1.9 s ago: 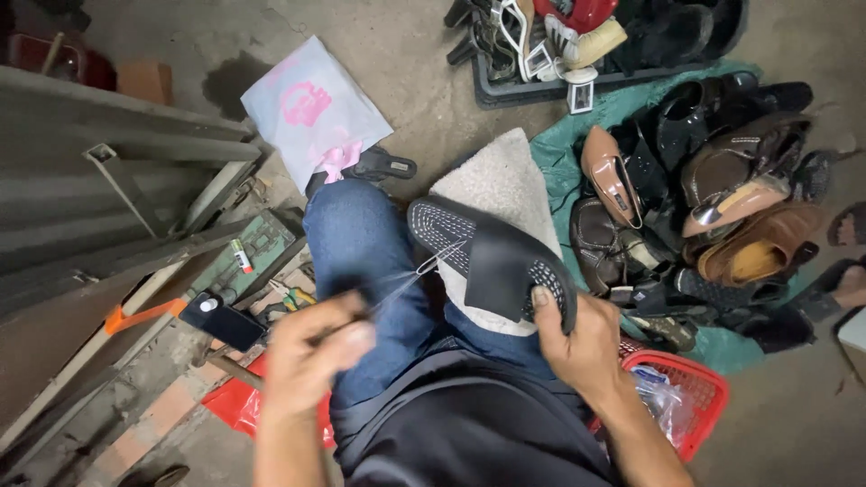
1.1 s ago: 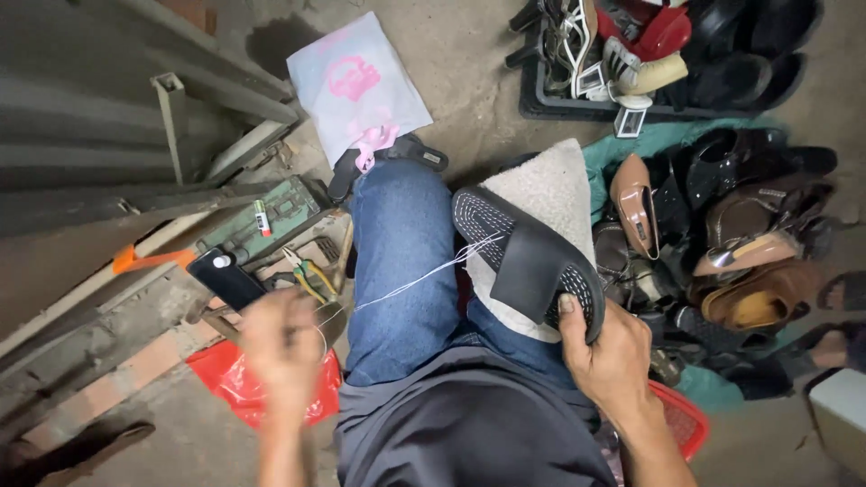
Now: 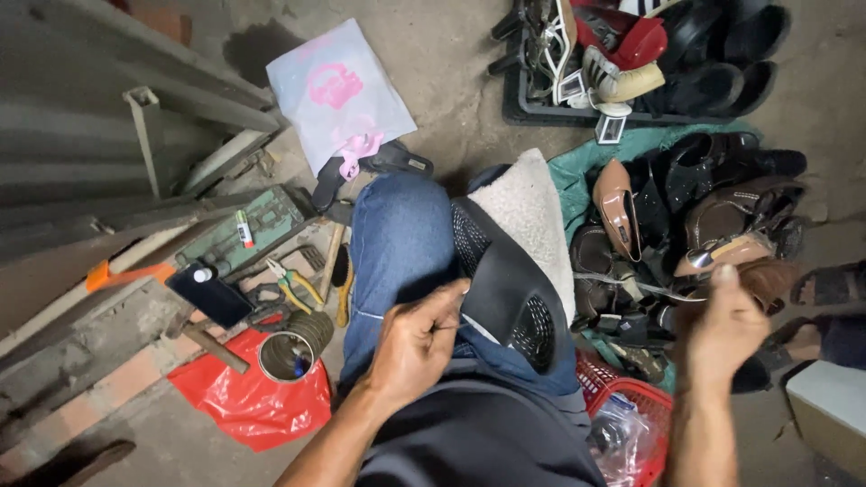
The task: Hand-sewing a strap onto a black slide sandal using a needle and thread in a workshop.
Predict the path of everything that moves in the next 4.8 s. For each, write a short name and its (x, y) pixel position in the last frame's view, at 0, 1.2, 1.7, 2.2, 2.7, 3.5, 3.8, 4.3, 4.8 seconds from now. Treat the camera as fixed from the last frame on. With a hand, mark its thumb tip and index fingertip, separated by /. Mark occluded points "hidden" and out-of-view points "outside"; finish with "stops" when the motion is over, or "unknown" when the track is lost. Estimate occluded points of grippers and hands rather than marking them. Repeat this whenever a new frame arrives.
black slide sandal: (506, 284) (548, 268) (542, 272) (505, 283) (454, 298) (468, 299) (438, 302) (459, 302) (532, 274)
sewing awl needle: (444, 314) (495, 280) (484, 281) (441, 277) (413, 270) (419, 273) (366, 285) (393, 316) (418, 300)
white thread: (616, 281) (447, 278) (447, 278) hidden hidden (506, 263) (503, 270) (417, 297) (484, 267)
left hand: (443, 320)/(466, 282) (491, 314)/(514, 277) (483, 314)/(506, 275) (455, 278)/(469, 266) (422, 275)/(416, 283) (439, 263)/(428, 288) (384, 288)/(356, 306) (434, 324)/(386, 329) (450, 296)/(435, 292)
right hand: (720, 273)/(719, 322) (604, 296)/(593, 329) (590, 310)/(573, 323) (517, 331)/(528, 286) (533, 289)/(547, 269) (514, 288)/(499, 242) (522, 286)/(516, 257) (588, 340)/(571, 354) (608, 294)/(582, 295)

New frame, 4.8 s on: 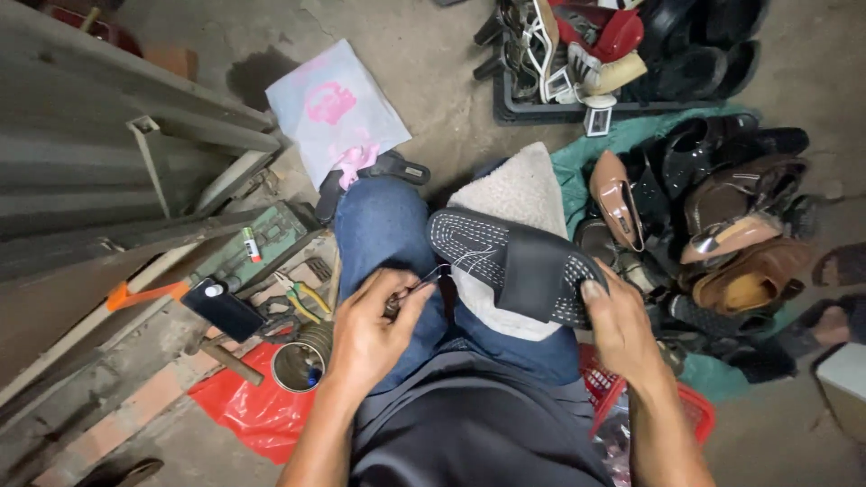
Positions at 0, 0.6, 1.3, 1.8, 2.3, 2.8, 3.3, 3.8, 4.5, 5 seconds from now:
black slide sandal: (517, 266) (514, 264) (512, 266) (510, 265) (511, 263) (517, 261) (517, 261) (526, 263) (487, 279) (527, 264)
sewing awl needle: (403, 296) (464, 304) (441, 279) (469, 292) (474, 270) (323, 363) (134, 431) (458, 307) (451, 306) (390, 272)
white thread: (463, 260) (477, 265) (472, 256) (474, 260) (484, 259) (421, 293) (400, 310) (359, 333) (586, 286) (431, 288)
left hand: (434, 290)/(419, 287) (474, 304)/(472, 310) (458, 272)/(452, 266) (482, 289)/(477, 286) (472, 262)/(473, 263) (326, 374)/(310, 390) (148, 423)/(149, 428) (460, 308)/(471, 289) (444, 334)/(470, 292) (389, 300)/(390, 268)
right hand: (591, 281)/(568, 284) (589, 284)/(592, 317) (582, 298)/(584, 327) (582, 293)/(585, 326) (580, 295)/(582, 325) (588, 294)/(595, 324) (593, 288)/(598, 323) (594, 303)/(590, 330) (687, 267)/(664, 295) (583, 289)/(579, 309)

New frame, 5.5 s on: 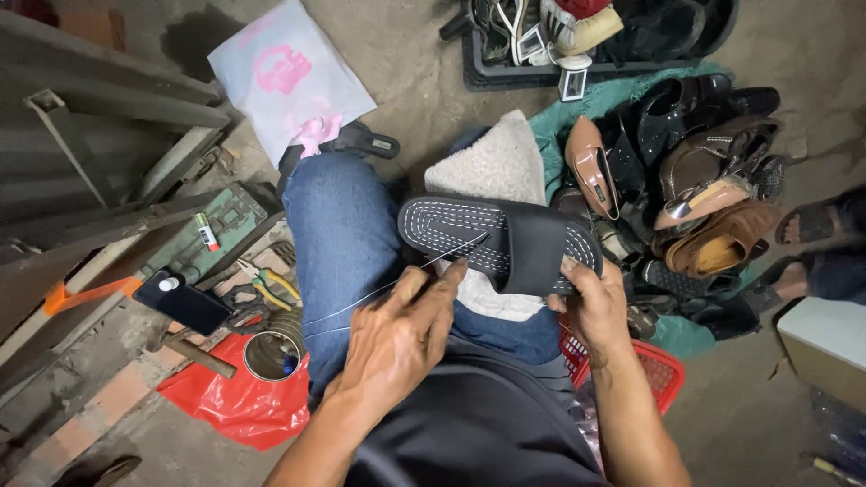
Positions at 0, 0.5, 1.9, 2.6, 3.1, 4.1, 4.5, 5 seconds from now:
black slide sandal: (501, 243) (499, 244) (405, 288) (415, 291) (419, 292) (483, 268) (501, 247) (493, 248)
sewing awl needle: (447, 265) (445, 268) (346, 277) (361, 277) (371, 279) (442, 295) (412, 299) (437, 287)
white thread: (379, 291) (379, 291) (525, 267) (556, 291) (493, 276) (437, 303) (455, 287) (467, 281)
left hand: (443, 301)/(463, 264) (445, 298)/(466, 260) (364, 272)/(380, 278) (391, 278)/(393, 275) (401, 283)/(378, 285) (480, 309)/(429, 297) (432, 287)/(426, 290) (468, 285)/(463, 293)
right hand: (563, 266)/(563, 284) (563, 267)/(560, 283) (494, 265)/(499, 248) (487, 309)/(470, 302) (450, 278)/(435, 248) (501, 318)/(516, 260) (568, 237)/(548, 277) (558, 245)/(545, 281)

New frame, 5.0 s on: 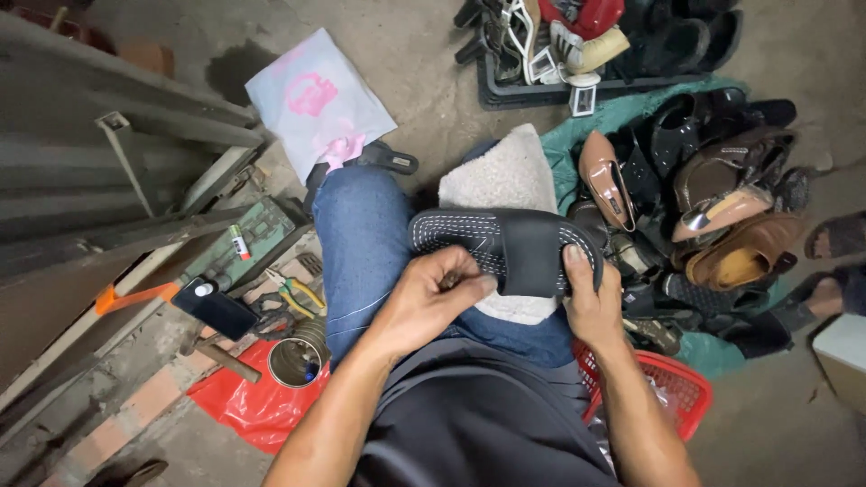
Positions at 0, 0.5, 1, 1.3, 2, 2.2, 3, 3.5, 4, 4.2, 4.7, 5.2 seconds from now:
black slide sandal: (507, 249) (510, 247) (511, 249) (514, 249) (514, 250) (514, 249) (524, 246) (483, 241) (517, 244) (479, 249) (422, 282) (422, 282)
sewing awl needle: (453, 281) (465, 268) (485, 272) (450, 281) (482, 287) (480, 268) (300, 374) (179, 424) (403, 304) (298, 350) (223, 381) (353, 298)
white thread: (476, 257) (478, 254) (369, 305) (479, 255) (477, 249) (479, 246) (397, 302) (393, 303) (438, 277) (381, 282) (502, 248) (367, 278)
left hand: (483, 280)/(478, 287) (459, 269)/(473, 259) (472, 261)/(478, 259) (465, 276)/(465, 267) (474, 271)/(461, 283) (472, 259)/(461, 268) (302, 394)/(306, 406) (197, 418)/(175, 424) (415, 308)/(420, 300) (317, 333)/(334, 328) (270, 346)/(285, 336) (368, 287)/(372, 254)
right hand: (570, 245)/(558, 280) (575, 245)/(563, 279) (577, 244)/(562, 277) (583, 252)/(567, 279) (580, 255)/(566, 280) (578, 258)/(564, 282) (591, 262)/(572, 256) (553, 253)/(550, 239) (576, 259)/(573, 282) (518, 273)/(526, 280) (787, 233)/(768, 251) (466, 275)/(464, 253)

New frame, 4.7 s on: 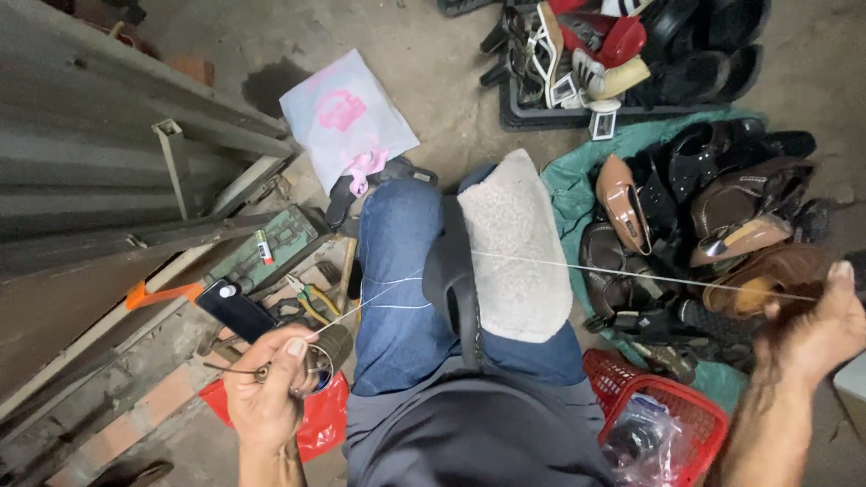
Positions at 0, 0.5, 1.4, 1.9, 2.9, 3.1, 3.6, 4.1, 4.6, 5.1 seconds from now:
black slide sandal: (456, 281) (456, 281) (472, 286) (484, 273) (538, 253) (531, 251) (540, 246) (542, 249) (545, 248) (528, 263)
sewing awl needle: (250, 371) (378, 299) (422, 302) (434, 293) (478, 282) (490, 300) (513, 273) (511, 275) (510, 269) (421, 280)
white thread: (521, 261) (389, 282) (389, 282) (389, 282) (389, 282) (389, 282) (389, 282) (389, 282) (389, 282) hidden
left hand: (296, 340)/(310, 332) (393, 289)/(399, 257) (445, 289)/(442, 256) (458, 284)/(462, 281) (475, 306)/(487, 267) (497, 320)/(501, 293) (495, 311)/(512, 275) (498, 305)/(513, 275) (497, 299)/(509, 276) (441, 278)/(450, 273)
right hand: (806, 261)/(787, 278) (486, 284)/(484, 263) (492, 326)/(496, 274) (513, 298)/(500, 291) (577, 260)/(568, 251) (574, 257)/(567, 249) (583, 257)/(575, 247) (588, 261)/(579, 247) (587, 266)/(579, 247) (512, 316)/(524, 288)

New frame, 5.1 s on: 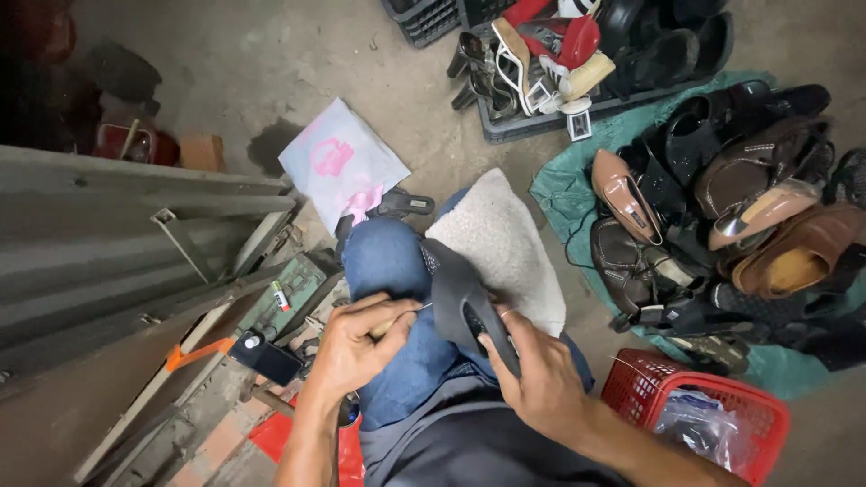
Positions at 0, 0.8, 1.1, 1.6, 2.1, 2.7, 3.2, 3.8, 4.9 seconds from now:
black slide sandal: (464, 300) (440, 312) (426, 318) (435, 316) (434, 315) (415, 318) (428, 314) (452, 309) (487, 283)
sewing awl needle: (392, 321) (379, 320) (383, 310) (391, 312) (388, 314) (339, 347) (373, 334) (391, 324) (415, 307)
white thread: hidden hidden (460, 283) (452, 289) (450, 284) (439, 287) (474, 279) hidden hidden
left hand: (411, 316)/(421, 309) (402, 310)/(411, 303) (392, 307)/(401, 309) (412, 307)/(410, 309) (411, 305)/(412, 313) (372, 331)/(325, 366) (399, 323)/(399, 296) (414, 310)/(424, 289) (441, 302)/(439, 304)
right hand: (486, 343)/(495, 314) (445, 376)/(450, 324) (555, 266)/(569, 254) (481, 300)/(466, 308) (467, 292)/(454, 281) (472, 312)/(459, 289) (607, 291)/(588, 266) (484, 338)/(477, 278) (512, 300)/(516, 293)

